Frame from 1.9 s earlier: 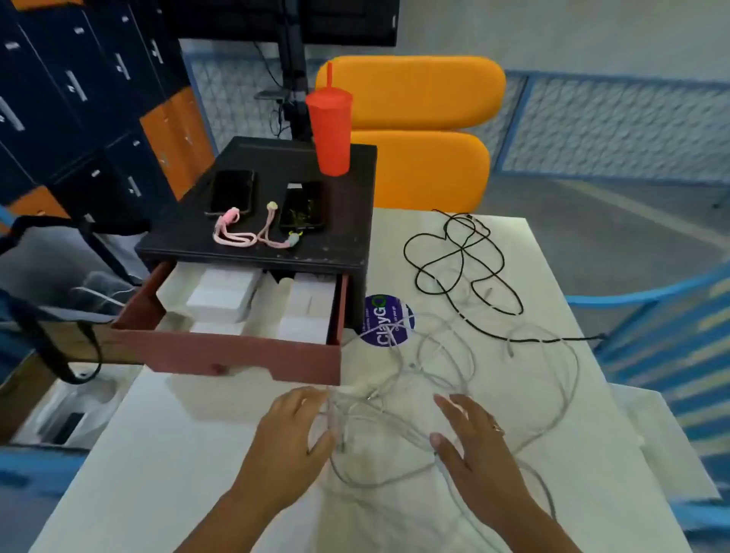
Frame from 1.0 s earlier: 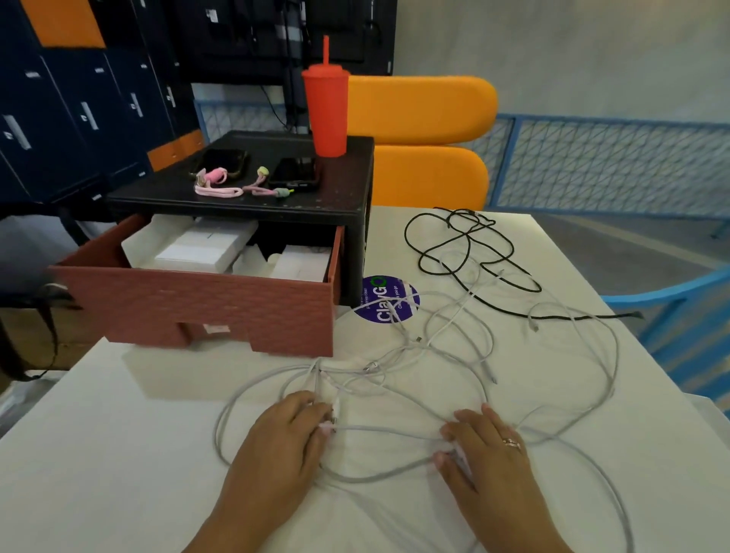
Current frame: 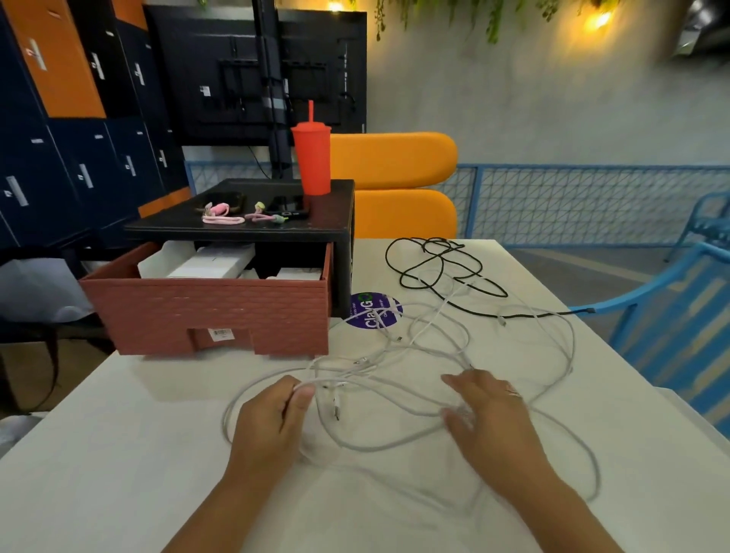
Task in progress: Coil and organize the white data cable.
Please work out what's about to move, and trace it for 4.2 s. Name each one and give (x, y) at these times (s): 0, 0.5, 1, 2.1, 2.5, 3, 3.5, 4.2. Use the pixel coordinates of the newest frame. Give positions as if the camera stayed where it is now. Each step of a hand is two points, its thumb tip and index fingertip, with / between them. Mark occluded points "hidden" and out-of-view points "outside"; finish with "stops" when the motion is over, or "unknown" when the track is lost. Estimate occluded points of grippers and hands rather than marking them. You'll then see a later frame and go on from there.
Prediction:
white data cable: (382, 395) (384, 320) (432, 296) (366, 288) (417, 222) (425, 314) (469, 199) (341, 238)
left hand: (309, 384)/(293, 417) (297, 344)/(290, 373) (257, 332)/(251, 348) (218, 283)/(240, 300) (254, 307)/(276, 323) (369, 353)/(376, 343) (272, 285)/(310, 299) (297, 246)/(345, 256)
right hand: (443, 421)/(438, 391) (475, 279)/(465, 304) (624, 290)/(605, 289) (466, 431)/(460, 416) (550, 251)/(531, 247) (503, 247)/(486, 237) (602, 154)/(590, 149) (338, 292)/(329, 282)

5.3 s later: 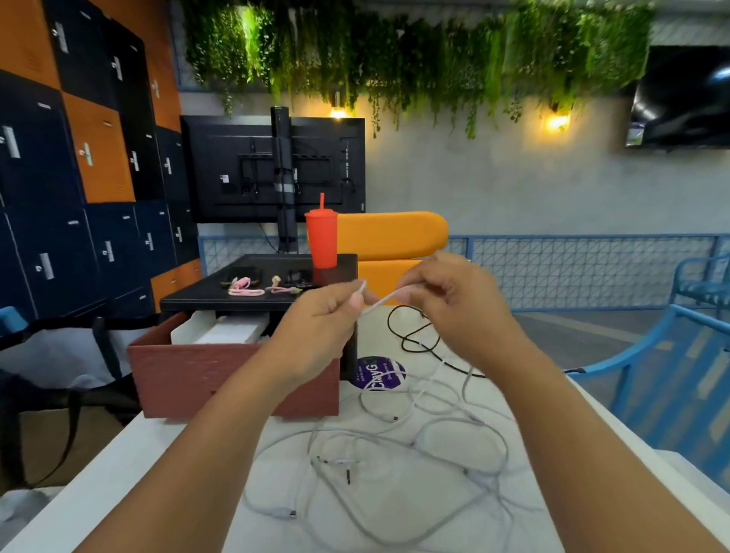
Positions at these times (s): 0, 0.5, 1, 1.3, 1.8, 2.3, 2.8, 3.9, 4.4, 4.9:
white data cable: (382, 300) (397, 262) (363, 279) (371, 287) (373, 307) (378, 316) (374, 323) (357, 327) (322, 292) (332, 306)
left hand: (362, 289)/(382, 304) (344, 279)/(351, 295) (327, 272)/(347, 284) (345, 279)/(363, 294) (359, 281)/(382, 301) (377, 327)/(372, 310) (346, 334)/(354, 305) (350, 297)/(364, 315) (299, 277)/(320, 264) (313, 283)/(325, 264)
right hand: (388, 287)/(388, 292) (490, 255)/(479, 254) (444, 319)/(421, 325) (382, 292)/(367, 274) (386, 291)/(368, 293) (396, 297)/(383, 305) (398, 300)/(390, 310) (370, 306)/(364, 312) (396, 317)/(394, 327) (360, 333)/(361, 347)

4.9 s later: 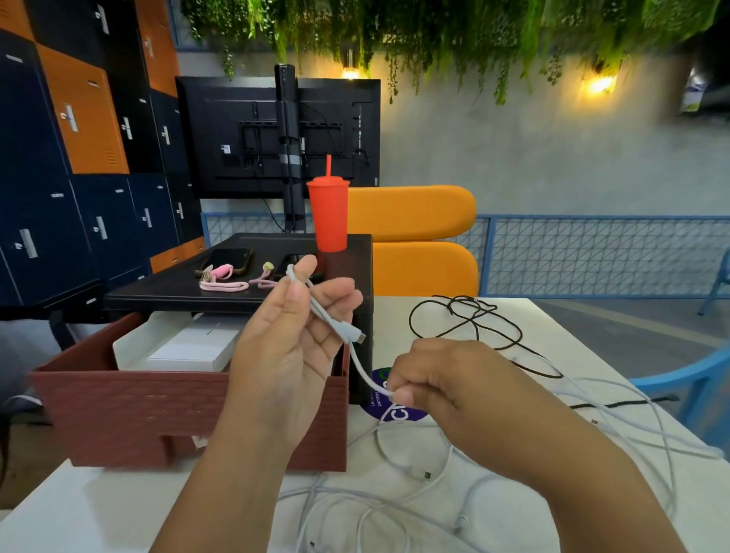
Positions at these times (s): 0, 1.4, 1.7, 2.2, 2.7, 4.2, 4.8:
white data cable: (336, 325) (404, 356) (355, 315) (351, 312) (341, 311) (310, 291) (358, 308)
left hand: (303, 287)/(325, 253) (381, 316)/(402, 342) (314, 286)/(336, 299) (313, 284)/(336, 296) (299, 280)/(329, 286) (265, 274)/(300, 273) (320, 279)/(352, 295)
right hand: (384, 373)/(384, 393) (407, 309)/(399, 337) (465, 308)/(462, 320) (499, 320)/(493, 312) (438, 378)/(438, 391) (476, 398)/(465, 389) (413, 302)/(399, 321)

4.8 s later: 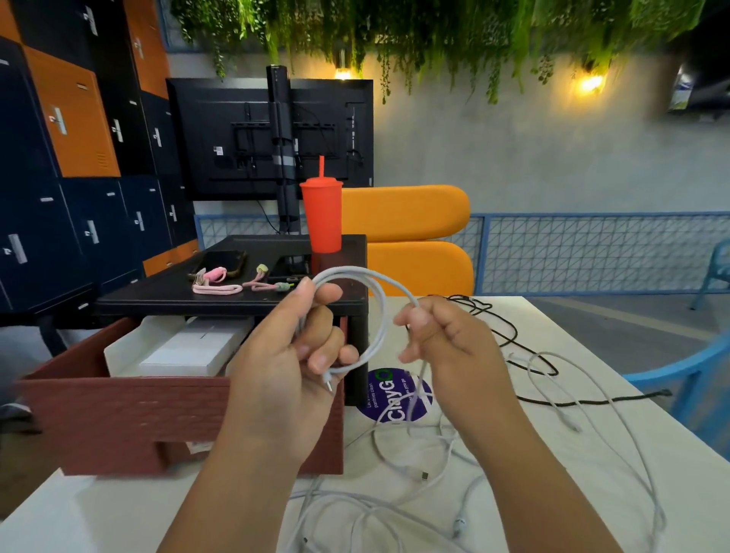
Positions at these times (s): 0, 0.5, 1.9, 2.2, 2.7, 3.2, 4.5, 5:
white data cable: (351, 310) (325, 301) (389, 318) (392, 325) (385, 330) (386, 327) (318, 307) (385, 361)
left hand: (312, 281)/(345, 297) (283, 278)/(314, 278) (382, 327)/(411, 331) (392, 322)/(405, 335) (356, 310)/(382, 319) (353, 305)/(375, 322) (331, 299)/(359, 312) (371, 296)/(409, 392)
right hand: (407, 303)/(393, 323) (426, 317)/(424, 337) (410, 309)/(400, 315) (411, 331)/(402, 341) (378, 338)/(376, 328) (385, 333)/(376, 326) (366, 382)/(369, 397) (393, 347)/(413, 333)

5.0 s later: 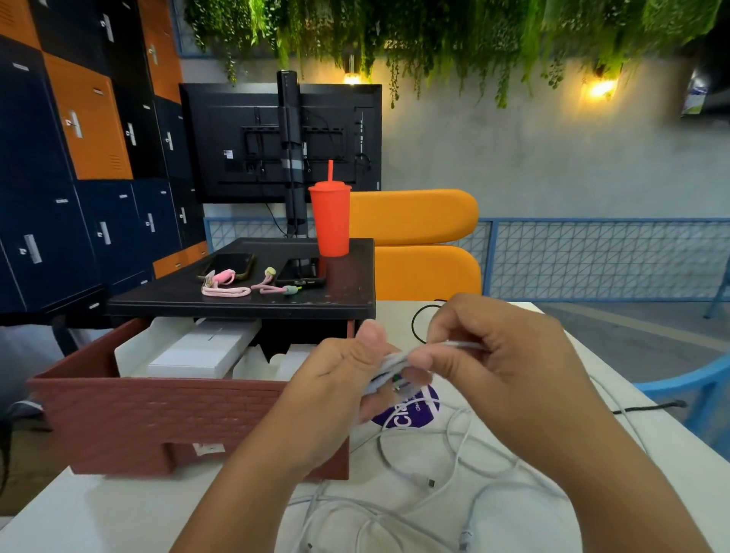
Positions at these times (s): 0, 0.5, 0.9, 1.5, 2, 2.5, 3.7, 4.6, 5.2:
white data cable: (394, 367) (420, 368) (406, 367) (404, 361) (376, 344) (376, 346) (371, 344) (399, 332) (430, 353)
left hand: (381, 301)/(417, 398) (409, 331)/(433, 363) (373, 311)/(402, 320) (373, 305)/(401, 307) (337, 288)/(363, 270) (355, 292)/(372, 277) (361, 309)/(389, 267) (383, 321)/(394, 285) (408, 331)/(406, 305)
right hand: (402, 353)/(423, 339) (432, 308)/(418, 350) (430, 313)/(410, 328) (445, 298)/(447, 317) (374, 328)/(364, 320) (371, 376)/(363, 350) (459, 309)/(459, 293) (437, 321)/(432, 299) (456, 346)/(457, 317)

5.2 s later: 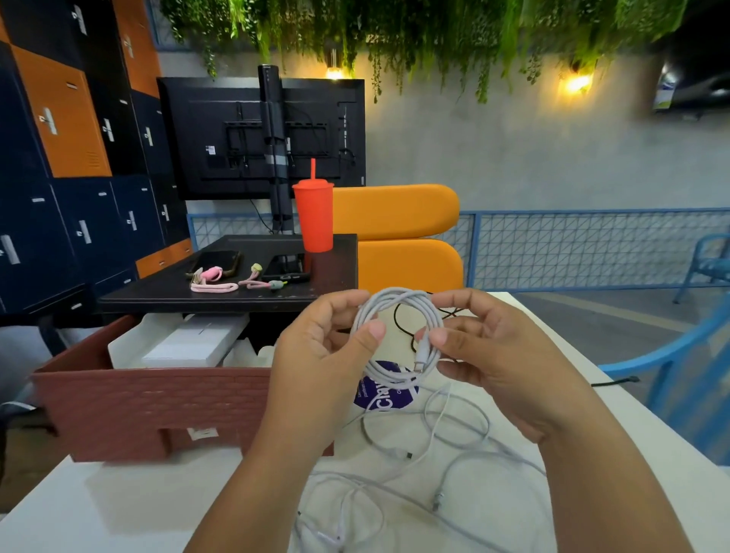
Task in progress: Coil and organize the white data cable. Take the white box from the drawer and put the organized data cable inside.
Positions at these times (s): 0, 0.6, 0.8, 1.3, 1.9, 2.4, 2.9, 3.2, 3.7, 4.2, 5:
white data cable: (397, 335) outside outside outside outside outside hidden hidden hidden hidden hidden
red-brown plastic drawer: (188, 404) (188, 404) (188, 404) (188, 404) (188, 404) (188, 404) (188, 404) (195, 408) (174, 434) (121, 538) (140, 536)
white box: (196, 341) (196, 341) (196, 341) (196, 341) (196, 341) (196, 341) (196, 341) (196, 341) (196, 341) (196, 341) (160, 388)
left hand: (380, 318)/(379, 295) (520, 552)/(513, 491) outside outside outside (498, 527)/(470, 465) (266, 366)/(270, 346) (243, 373)/(248, 374) (229, 392)/(219, 414) (172, 503)/(169, 517) (166, 415)/(132, 397)
right hand: (422, 330)/(423, 305) (567, 541)/(555, 514) outside outside outside/(610, 546) outside/(577, 504) (360, 334)/(358, 308) (314, 287)/(323, 271) (322, 294)/(326, 277) stops

